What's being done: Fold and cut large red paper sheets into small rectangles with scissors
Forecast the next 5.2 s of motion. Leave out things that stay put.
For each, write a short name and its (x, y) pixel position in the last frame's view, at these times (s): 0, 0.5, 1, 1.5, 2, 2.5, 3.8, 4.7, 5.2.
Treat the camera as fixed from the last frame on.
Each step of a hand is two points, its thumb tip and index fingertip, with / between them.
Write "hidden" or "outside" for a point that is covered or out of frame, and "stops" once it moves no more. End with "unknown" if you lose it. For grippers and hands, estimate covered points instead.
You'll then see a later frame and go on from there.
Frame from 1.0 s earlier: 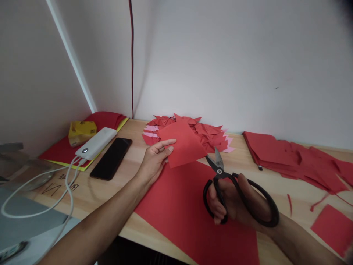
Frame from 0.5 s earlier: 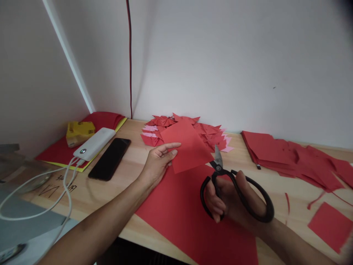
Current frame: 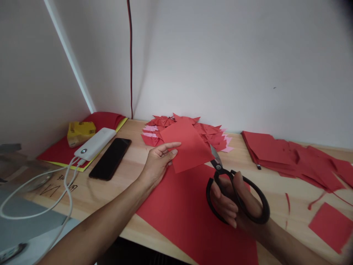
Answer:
small red paper rectangle: (186, 146) (185, 147) (192, 153) (192, 153) (194, 154) (195, 156) (198, 156) stops
left hand: (180, 152)/(180, 145) (177, 151)/(178, 144) (183, 156)/(183, 150) (183, 156)/(184, 150) (185, 158)/(185, 151) (185, 158)/(186, 152) (187, 161)/(188, 154) stops

